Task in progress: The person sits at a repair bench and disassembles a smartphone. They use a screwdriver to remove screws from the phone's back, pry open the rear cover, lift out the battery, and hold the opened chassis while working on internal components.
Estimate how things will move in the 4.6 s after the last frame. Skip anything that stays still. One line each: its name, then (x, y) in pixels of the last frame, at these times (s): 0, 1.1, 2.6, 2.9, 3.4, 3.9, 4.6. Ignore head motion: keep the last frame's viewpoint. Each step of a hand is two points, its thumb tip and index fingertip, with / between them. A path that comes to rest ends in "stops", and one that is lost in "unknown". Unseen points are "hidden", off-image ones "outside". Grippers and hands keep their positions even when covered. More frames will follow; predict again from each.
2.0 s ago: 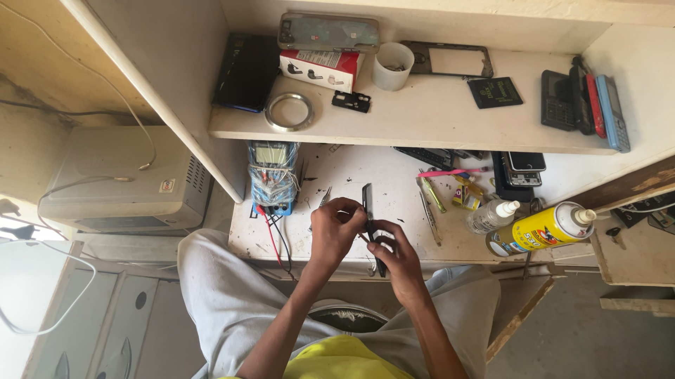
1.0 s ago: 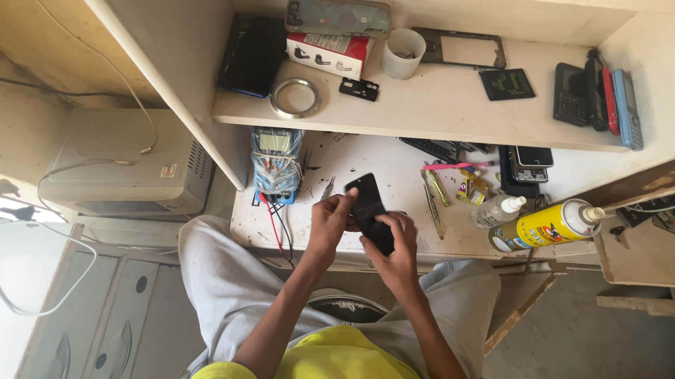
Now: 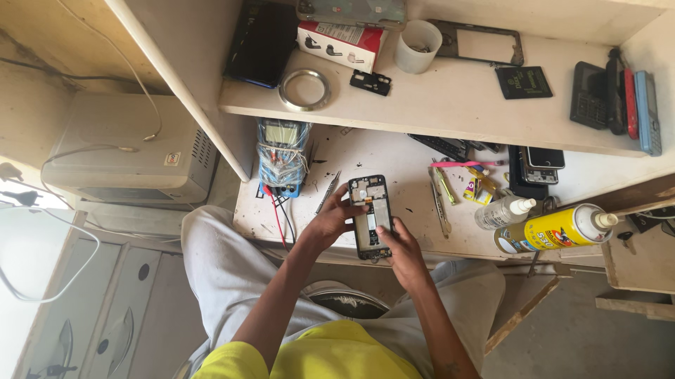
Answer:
left hand: (366, 209)/(362, 189) (359, 222)/(362, 211) (354, 250)/(367, 207) (353, 245)/(362, 219) (359, 255)/(364, 220) (356, 260)/(365, 219) (357, 260)/(364, 221)
right hand: (381, 229)/(378, 221) (387, 218)/(391, 212) (375, 248)/(371, 204) (375, 266)/(375, 223) (378, 258)/(372, 220) (379, 267)/(374, 229) (375, 264)/(371, 237)

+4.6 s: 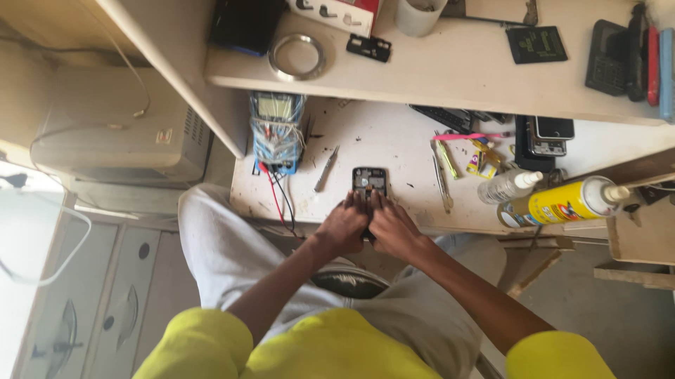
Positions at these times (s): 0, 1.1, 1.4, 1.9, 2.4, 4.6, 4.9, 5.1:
left hand: (357, 237)/(365, 198) (349, 229)/(359, 192) (349, 232)/(360, 194) (350, 230)/(359, 193) (356, 233)/(360, 193) (324, 242)/(324, 234) stops
right hand: (376, 240)/(372, 213) (361, 235)/(368, 193) (361, 238)/(367, 196) (356, 238)/(366, 196) (361, 237)/(369, 201) outside outside (586, 164)/(585, 160)

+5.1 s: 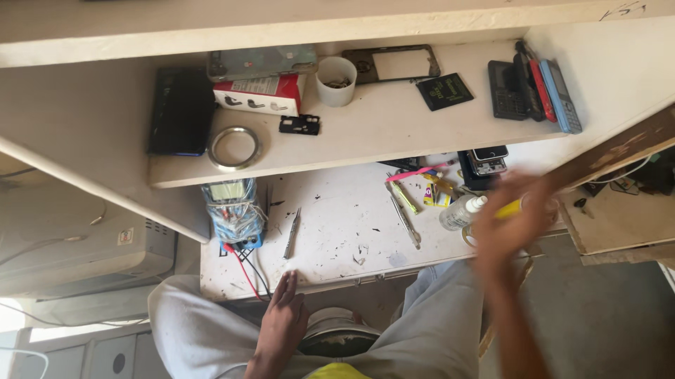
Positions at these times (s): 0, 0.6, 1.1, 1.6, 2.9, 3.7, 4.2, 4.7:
smartphone body with yellow-edged battery: (401, 164) hidden hidden (347, 234) (353, 241) (347, 240) (347, 242) (353, 242)
left hand: (301, 308)/(301, 300) (314, 313)/(308, 304) (316, 320)/(315, 298) (331, 248)/(334, 241) (345, 257)/(347, 248) (346, 261)/(337, 263) (343, 254)/(339, 257) (337, 275)/(341, 259)
right hand: (513, 186)/(510, 182) (396, 168)/(398, 152) (399, 168)/(401, 161) (364, 253)/(358, 251) (346, 269)/(355, 239) (340, 270)/(353, 230) (343, 266)/(352, 232) (353, 248)/(355, 230)

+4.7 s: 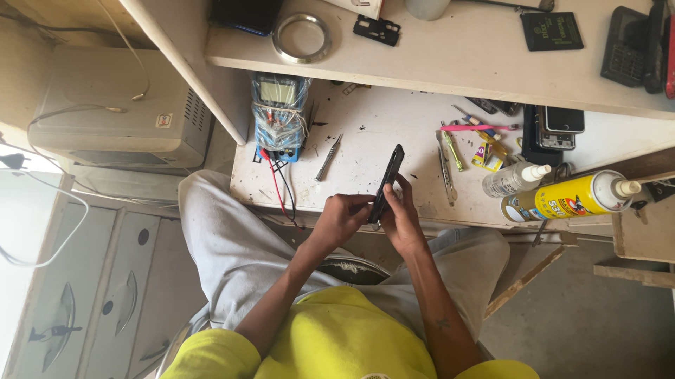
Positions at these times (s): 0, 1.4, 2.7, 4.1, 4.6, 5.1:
smartphone body with yellow-edged battery: (386, 185) (395, 181) (396, 184) (390, 170) (388, 176) (385, 179)
black phone back cover: (386, 184) (395, 181) (396, 183) (390, 168) (388, 173) (367, 150)
left hand: (366, 210)/(373, 197) (367, 213)/(370, 208) (375, 217)/(372, 203) (375, 193)/(370, 174) (369, 196)/(368, 183) (349, 178)/(346, 177)
right hand: (388, 188)/(391, 173) (395, 177)/(394, 174) (407, 174)/(397, 178) (393, 183)/(381, 178) (384, 192)/(379, 184) (385, 200)/(379, 194)

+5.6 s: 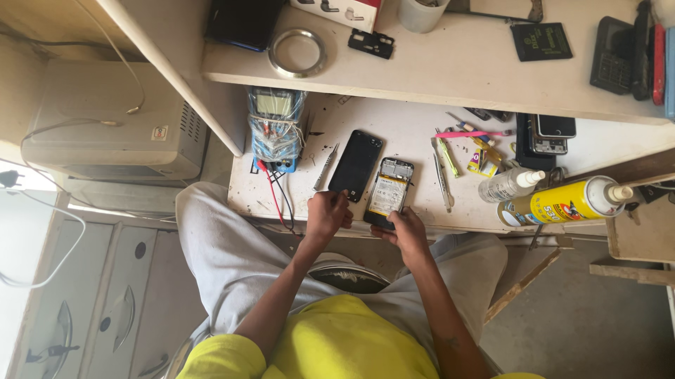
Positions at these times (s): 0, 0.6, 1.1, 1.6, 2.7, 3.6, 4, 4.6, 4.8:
left hand: (347, 192)/(347, 209) (373, 226)/(368, 200) (374, 227)/(365, 200) (372, 228)/(367, 201) stops
right hand: (391, 215)/(389, 215) (391, 214)/(387, 211) (388, 211)/(398, 195) (390, 214)/(400, 195) (389, 226)/(388, 205) (399, 164)/(404, 163) (409, 175)/(413, 175) (416, 185)/(417, 185) (414, 187)/(416, 187)

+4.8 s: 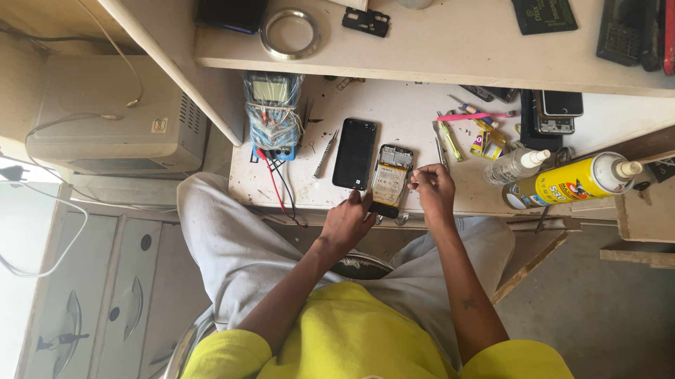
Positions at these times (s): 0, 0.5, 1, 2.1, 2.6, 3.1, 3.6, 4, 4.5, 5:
smartphone body with yellow-edged battery: (390, 181) (393, 183) (392, 178) (392, 177) (392, 178) (393, 178) (393, 179) (404, 169) (394, 180) (393, 180)
left hand: (375, 217)/(370, 191) (374, 217)/(369, 191) (380, 211)/(374, 196) (380, 220)/(392, 203) (379, 215)/(392, 204) (377, 228)/(391, 204) (383, 207)/(377, 189) (376, 211)/(380, 197) (381, 208)/(378, 187) (381, 207)/(377, 184)
right hand: (416, 172)/(418, 172) (422, 184)/(422, 183) (425, 193)/(428, 193) (439, 202)/(442, 202) (437, 178)/(441, 174) (399, 170)/(400, 155) (402, 162)/(401, 159) (363, 155)/(362, 142) (449, 166)/(455, 162) (429, 161)/(442, 157)

